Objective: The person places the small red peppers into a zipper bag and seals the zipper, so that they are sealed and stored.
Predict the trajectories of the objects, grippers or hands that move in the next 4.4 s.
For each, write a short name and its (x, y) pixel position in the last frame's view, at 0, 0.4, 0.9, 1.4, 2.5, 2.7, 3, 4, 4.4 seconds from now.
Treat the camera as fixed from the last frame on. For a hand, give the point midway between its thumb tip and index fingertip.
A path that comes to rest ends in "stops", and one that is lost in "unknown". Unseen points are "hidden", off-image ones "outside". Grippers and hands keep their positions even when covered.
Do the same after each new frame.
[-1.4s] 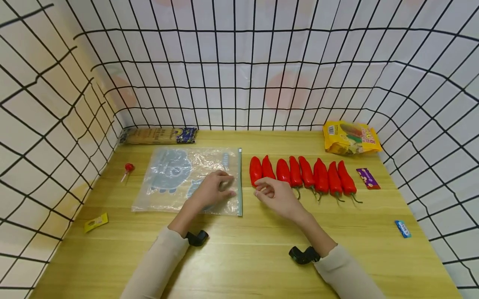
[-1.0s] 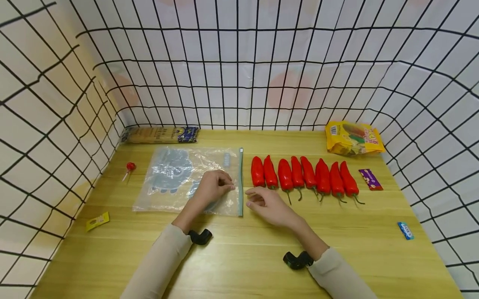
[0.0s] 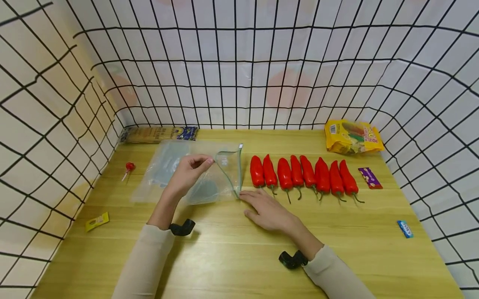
red pepper: (257, 170) (257, 170) (256, 169) (252, 169) (229, 178) (230, 175) (231, 174) (203, 169) (209, 171)
left hand: (219, 162) (224, 164) (223, 160) (223, 161) (228, 165) stops
right hand: (244, 203) (255, 184) (258, 174) (259, 172) (242, 172) (249, 170) (258, 168) (245, 165) (266, 169)

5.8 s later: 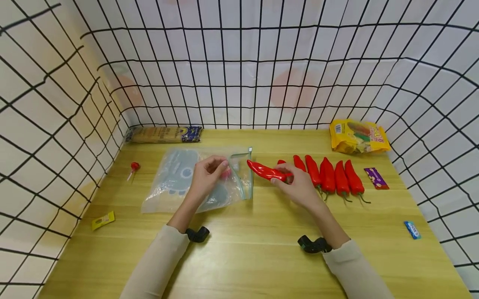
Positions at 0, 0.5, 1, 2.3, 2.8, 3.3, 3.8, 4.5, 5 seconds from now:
red pepper: (266, 172) (240, 185) (232, 188) (221, 193) stops
red pepper: (283, 164) (283, 164) (283, 164) (285, 171) (283, 173) (275, 179) (265, 175) (237, 175) (231, 175)
right hand: (275, 175) (255, 181) (256, 174) (275, 170) (282, 174) (281, 181) (278, 172) (251, 173) (263, 166)

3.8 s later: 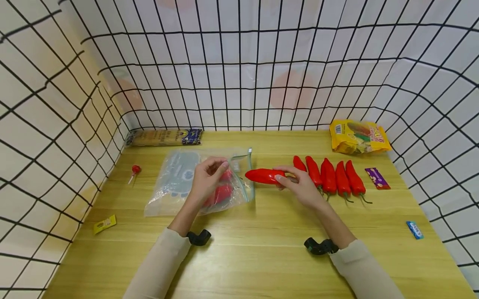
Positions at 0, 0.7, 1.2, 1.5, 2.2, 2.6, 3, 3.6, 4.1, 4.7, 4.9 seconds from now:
red pepper: (265, 176) (238, 177) (231, 176) (231, 176) hidden hidden hidden hidden hidden hidden hidden
red pepper: (299, 164) (299, 164) (299, 164) (299, 164) (299, 164) (299, 164) (298, 169) (286, 172) (266, 174) (242, 172) (236, 171)
right hand: (278, 173) (252, 175) (263, 168) (266, 168) (252, 172) (288, 168) (296, 170) (291, 177) (285, 169) (254, 170) (248, 169)

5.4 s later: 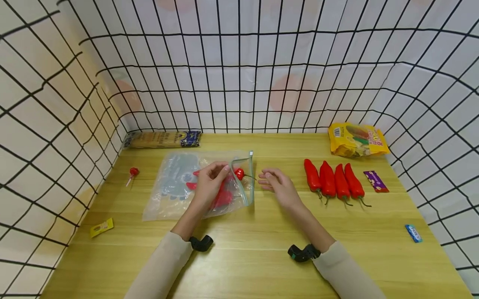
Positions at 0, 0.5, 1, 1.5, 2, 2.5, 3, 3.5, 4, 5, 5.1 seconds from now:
red pepper: (312, 175) (312, 175) (312, 175) (312, 175) (310, 175) (295, 176) (265, 173) (239, 179) (231, 178) hidden hidden
right hand: (266, 172) (262, 171) (256, 165) (299, 167) (306, 176) (300, 180) (281, 174) (254, 175) (257, 171) (253, 170) (250, 171)

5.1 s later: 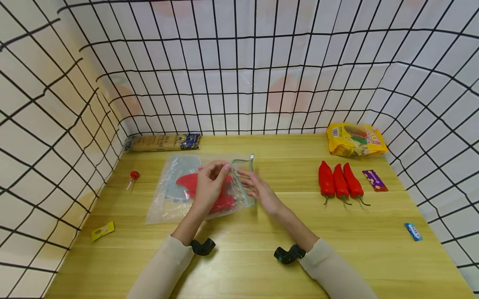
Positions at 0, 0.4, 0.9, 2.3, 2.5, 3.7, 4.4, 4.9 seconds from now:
red pepper: (326, 179) (326, 179) (326, 179) (278, 185) (275, 185) (235, 170) (232, 168) (222, 167)
right hand: (249, 171) (269, 170) (319, 168) (295, 184) (292, 187) (251, 169) (267, 168) (255, 164)

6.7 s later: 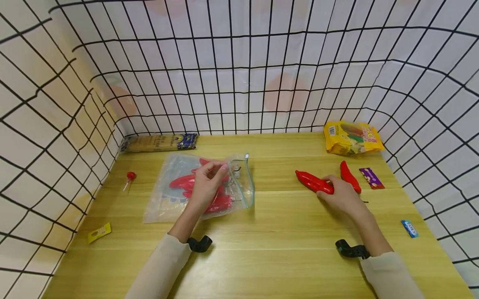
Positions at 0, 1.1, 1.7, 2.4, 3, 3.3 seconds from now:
red pepper: (314, 183) (233, 170) (228, 172) (211, 172) hidden hidden
right hand: (322, 185) (249, 170) (256, 169) (246, 165) (272, 166) (316, 168)

